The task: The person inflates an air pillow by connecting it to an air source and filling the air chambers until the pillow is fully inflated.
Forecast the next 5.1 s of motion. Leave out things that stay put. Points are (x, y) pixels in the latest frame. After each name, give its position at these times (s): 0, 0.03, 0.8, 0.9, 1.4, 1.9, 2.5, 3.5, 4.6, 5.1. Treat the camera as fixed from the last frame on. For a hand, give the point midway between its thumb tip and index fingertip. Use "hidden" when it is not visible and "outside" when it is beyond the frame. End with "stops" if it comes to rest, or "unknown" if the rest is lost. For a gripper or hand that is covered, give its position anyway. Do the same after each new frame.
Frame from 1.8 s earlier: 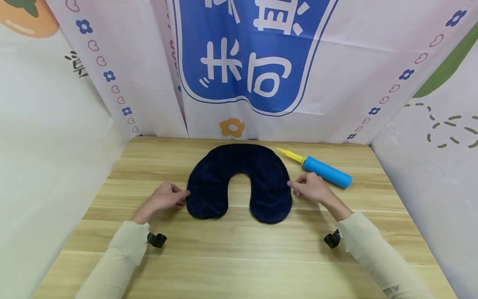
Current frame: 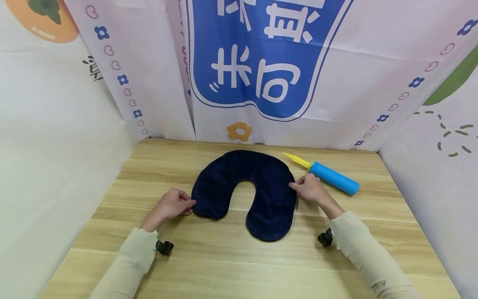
navy U-shaped inflatable neck pillow: (246, 168) (247, 167) (256, 171) (257, 170) (258, 172) (267, 176) (272, 186) (274, 205) (269, 216) (268, 218)
left hand: (188, 204) (188, 203) (189, 184) (189, 187) (192, 196) (197, 183) (202, 203) (202, 209) (198, 194) (197, 208)
right hand: (287, 189) (287, 189) (289, 206) (291, 201) (287, 183) (293, 198) (294, 192) (293, 211) (297, 205) (299, 201)

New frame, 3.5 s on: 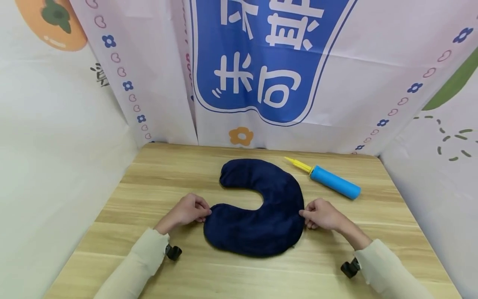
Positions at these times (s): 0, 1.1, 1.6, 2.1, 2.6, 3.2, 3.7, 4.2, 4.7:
navy U-shaped inflatable neck pillow: (276, 208) (271, 220) (270, 222) (261, 211) (258, 207) stops
left hand: (204, 213) (200, 198) (200, 211) (196, 194) (190, 191) (222, 224) (235, 236) (236, 236) (239, 224)
right hand: (295, 215) (298, 209) (300, 205) (292, 197) (290, 201) (264, 233) (242, 246) (239, 245) (239, 233)

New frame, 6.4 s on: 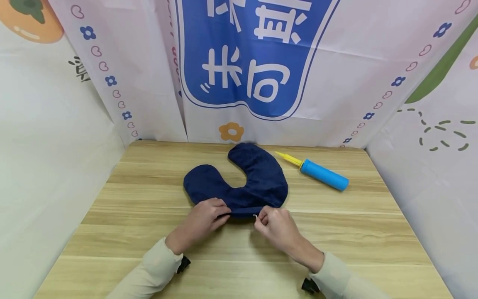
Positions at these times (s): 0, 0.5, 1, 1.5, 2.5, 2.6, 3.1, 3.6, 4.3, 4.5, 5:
navy U-shaped inflatable neck pillow: (246, 197) (246, 197) (242, 197) (239, 196) (234, 196) (234, 197) (230, 200) (227, 201) (228, 207) stops
left hand: (226, 215) (240, 217) (233, 217) (241, 213) (235, 212) (239, 213) (245, 209) (240, 213) (223, 229) (210, 227) (191, 223)
right hand: (251, 221) (252, 221) (257, 217) (255, 216) (264, 210) (262, 211) (260, 211) (269, 205) (268, 210) (261, 214) (259, 212)

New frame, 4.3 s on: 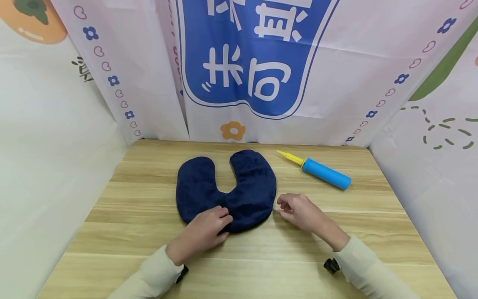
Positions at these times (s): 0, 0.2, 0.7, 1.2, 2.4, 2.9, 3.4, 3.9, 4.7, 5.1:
left hand: (224, 228) (211, 226) (193, 222) (193, 207) (216, 205) (235, 204) (234, 205) (234, 207) (240, 205) (241, 204)
right hand: (269, 209) (262, 213) (260, 210) (261, 194) (260, 191) (260, 191) (240, 207) (235, 212) (236, 205) (239, 205)

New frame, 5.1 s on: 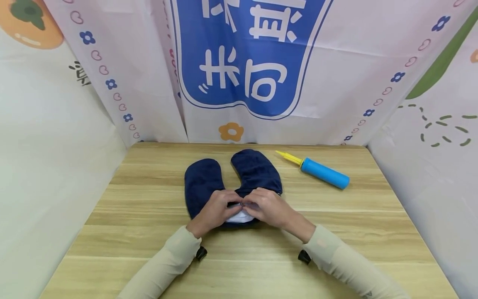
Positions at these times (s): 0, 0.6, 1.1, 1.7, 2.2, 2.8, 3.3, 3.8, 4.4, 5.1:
navy U-shaped inflatable neck pillow: (235, 199) (236, 200) (236, 200) (237, 198) (234, 192) stops
blue hand pump with yellow nozzle: (318, 170) (318, 170) (316, 170) (315, 171) (310, 174) (303, 185) (289, 196) (288, 198) (281, 207) (275, 208)
left hand: (240, 204) (240, 203) (240, 203) (241, 201) (240, 192) (241, 186) (241, 185) (242, 185) (240, 186) (237, 190)
right hand: (238, 206) (293, 186) (320, 176) (316, 176) (311, 179) (308, 190) (296, 201) (293, 203) (287, 215) (278, 216)

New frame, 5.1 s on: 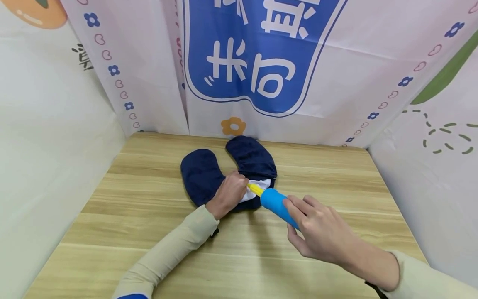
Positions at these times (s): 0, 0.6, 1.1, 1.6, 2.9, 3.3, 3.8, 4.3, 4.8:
navy U-shaped inflatable neck pillow: (233, 184) (232, 184) (232, 184) (231, 184) (226, 182) (220, 179) (212, 174) stops
blue hand pump with yellow nozzle: (279, 205) (282, 203) (285, 207) (283, 208) (275, 209) (267, 208) (253, 208) (271, 219) (253, 213)
left hand: (238, 186) (238, 188) (236, 187) (234, 187) (243, 195) (243, 184) (235, 182) (226, 180) (229, 184)
right hand: (280, 214) (286, 206) (289, 212) (287, 212) (280, 214) (270, 216) (254, 215) (278, 232) (255, 221)

